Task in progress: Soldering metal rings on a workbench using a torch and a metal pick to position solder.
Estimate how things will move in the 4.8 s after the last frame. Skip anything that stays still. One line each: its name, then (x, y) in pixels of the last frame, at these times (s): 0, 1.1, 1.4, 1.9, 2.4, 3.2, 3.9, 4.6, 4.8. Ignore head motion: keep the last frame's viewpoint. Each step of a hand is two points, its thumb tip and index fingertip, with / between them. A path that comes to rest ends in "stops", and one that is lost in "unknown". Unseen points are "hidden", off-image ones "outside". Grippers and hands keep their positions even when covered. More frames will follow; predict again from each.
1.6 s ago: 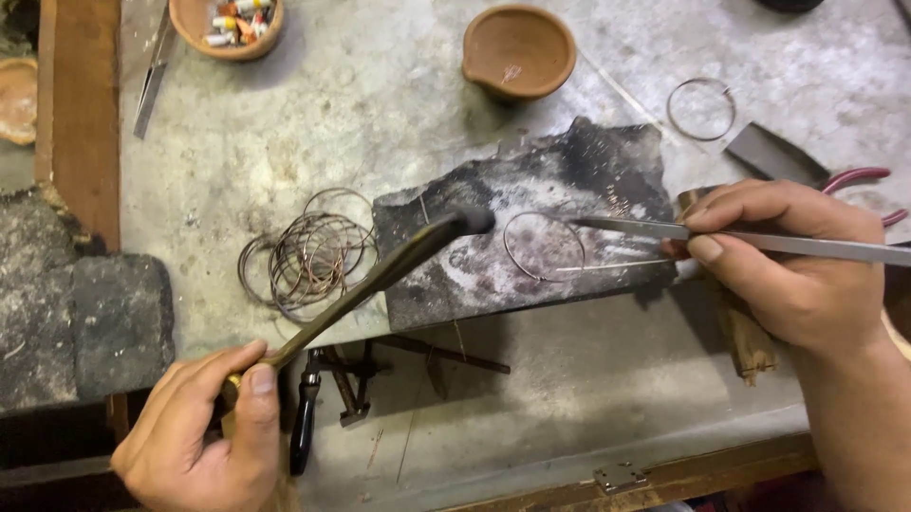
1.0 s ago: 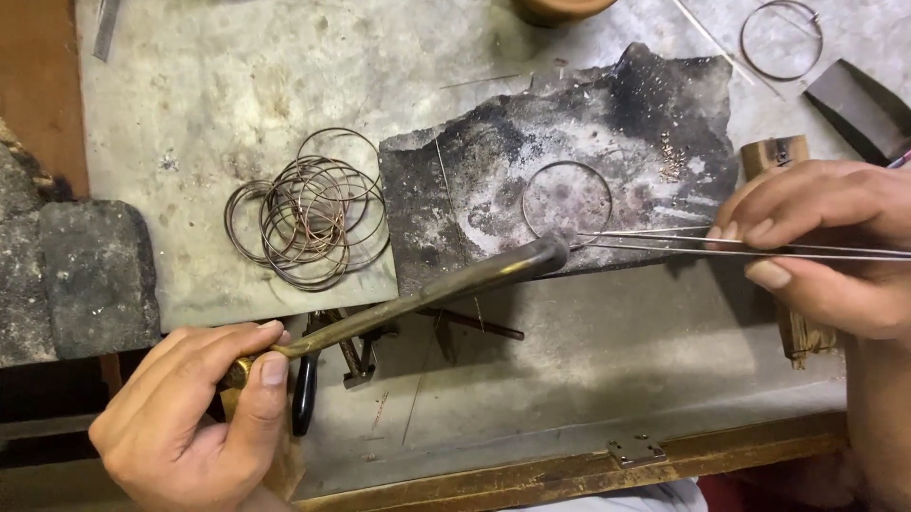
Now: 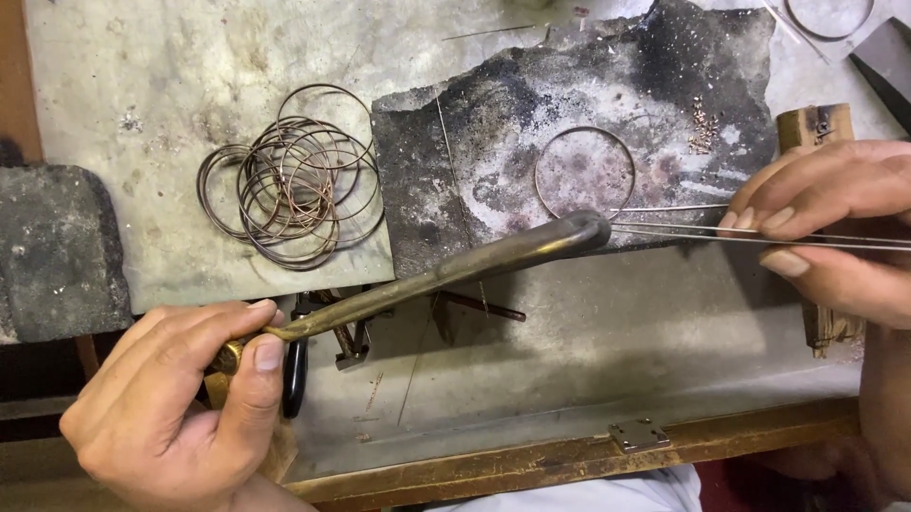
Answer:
brass gas torch: (431, 279) (439, 281) (438, 280) (437, 281) (415, 266) (331, 218) (330, 225) (311, 216) (294, 208)
long steel tweezers: (776, 239) (773, 238) (773, 237) (774, 236) (779, 228) (844, 151) outside outside outside
thin wire ring: (584, 175) (584, 175) (584, 175) (584, 175) (584, 175) (601, 154) (662, 138) outside outside
left hand: (270, 329)/(260, 307) (276, 325)/(269, 307) (274, 328)/(263, 309) (272, 329)/(263, 306) (253, 325)/(242, 305) (186, 325)/(183, 299) (189, 321)/(190, 292) (193, 320)/(192, 294) (178, 313)/(182, 292)
right hand: (760, 253)/(772, 236) (770, 247)/(773, 234) (773, 249)/(772, 230) (770, 252)/(769, 232) (777, 241)/(783, 216) (820, 159)/(842, 130) outside outside outside

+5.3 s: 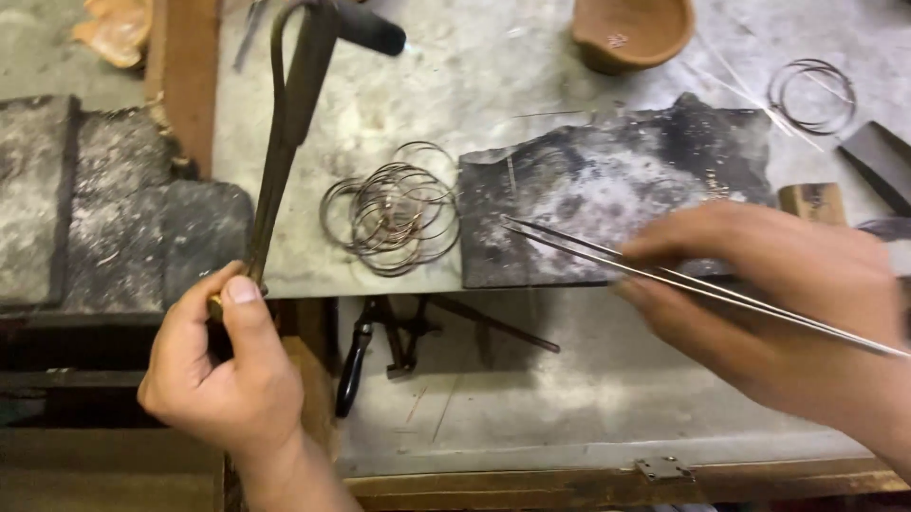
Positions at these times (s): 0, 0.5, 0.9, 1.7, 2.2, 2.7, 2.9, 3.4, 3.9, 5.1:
brass gas torch: (280, 154) (243, 143) (249, 143) (439, 189) (513, 182) (517, 211) (501, 212) (498, 214) (516, 221) (532, 236)
long steel tweezers: (705, 287) (537, 184) (540, 188) (858, 200) (859, 271) (846, 287) (859, 315) (851, 282) (847, 265) (828, 262)
thin wire ring: hidden hidden hidden (636, 235) (636, 235) (644, 254) (628, 255) stops
left hand: (229, 282)/(234, 272) (205, 280)/(212, 270) (210, 278)/(217, 268) (324, 277)/(325, 270) (393, 243)/(386, 238) (399, 261)/(394, 252) (389, 260)/(383, 252) (382, 261)/(378, 255) (392, 263)/(389, 260) (410, 268)/(405, 268)
right hand: (623, 291)/(625, 250) (487, 196)/(491, 172) (486, 197)/(483, 176) (822, 224)/(844, 184) (834, 281)/(851, 251) (830, 296)/(840, 278) (879, 333)/(887, 315) (855, 295)/(867, 272) (857, 280)/(875, 254) (809, 269)/(814, 255)

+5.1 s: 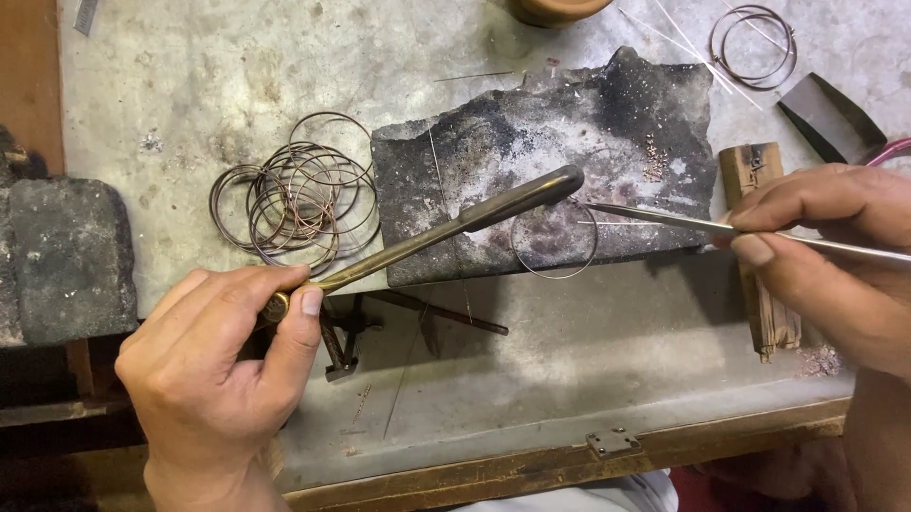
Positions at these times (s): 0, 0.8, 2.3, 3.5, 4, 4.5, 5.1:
brass gas torch: (450, 228) (410, 204) (478, 261) (417, 221) (433, 226) stops
long steel tweezers: (757, 233) (757, 240) (725, 214) (741, 262) (770, 258) (764, 256) (783, 279)
silver solder wire: (659, 225) (659, 225) (659, 225) (659, 225) (659, 225) (678, 271) (636, 132)
left hand: (304, 279)/(302, 278) (263, 277)/(259, 268) (331, 298)/(321, 294) (262, 289)/(260, 272) (273, 288)/(270, 279) (275, 287)/(274, 278) (280, 291)/(277, 278)
right hand: (739, 241)/(744, 226) (712, 256)/(710, 207) (690, 226)/(693, 198) (699, 267)/(719, 224) (754, 276)/(765, 240) (756, 273)/(751, 256) (755, 298)/(756, 280)

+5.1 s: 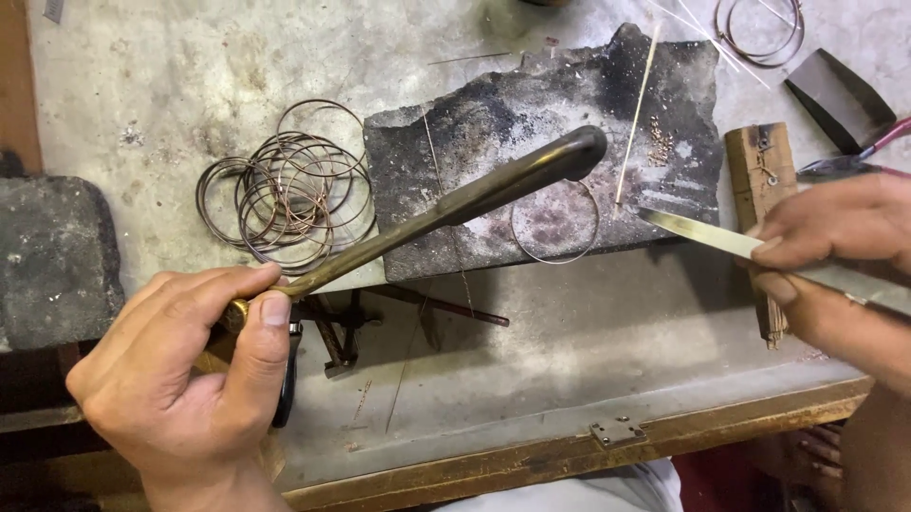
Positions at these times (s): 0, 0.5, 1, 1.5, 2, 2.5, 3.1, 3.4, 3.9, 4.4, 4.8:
brass gas torch: (430, 218) (432, 217) (438, 230) (410, 190) (391, 164) (376, 151) (392, 167) (396, 168) (407, 177) (429, 188) (424, 182)
long steel tweezers: (790, 260) (789, 303) (785, 266) (798, 327) (711, 449) (700, 456) (707, 454) (707, 457) (723, 453) (776, 415) (767, 363)
silver solder wire: (638, 111) (628, 175) (628, 174) (736, 149) (679, 284) (656, 299) (670, 297) (671, 298) (690, 290) (789, 226) (691, 196)
left hand: (270, 284)/(267, 271) (269, 282)/(266, 272) (275, 282)/(268, 276) (259, 273)/(242, 266) (250, 274)/(231, 266) (245, 277)/(221, 264) (254, 279)/(236, 270) (268, 282)/(243, 272) (273, 287)/(252, 277) (288, 284)/(267, 275) (281, 281)/(262, 272)
right hand: (762, 280)/(763, 262) (782, 324)/(783, 287) (777, 265)/(756, 246) (791, 324)/(801, 315) (680, 425)/(681, 422) (670, 431)/(679, 432) (679, 429)/(686, 428) (683, 431)/(688, 432) (698, 430)/(705, 427) (757, 392)/(769, 391) (738, 330)/(734, 325)

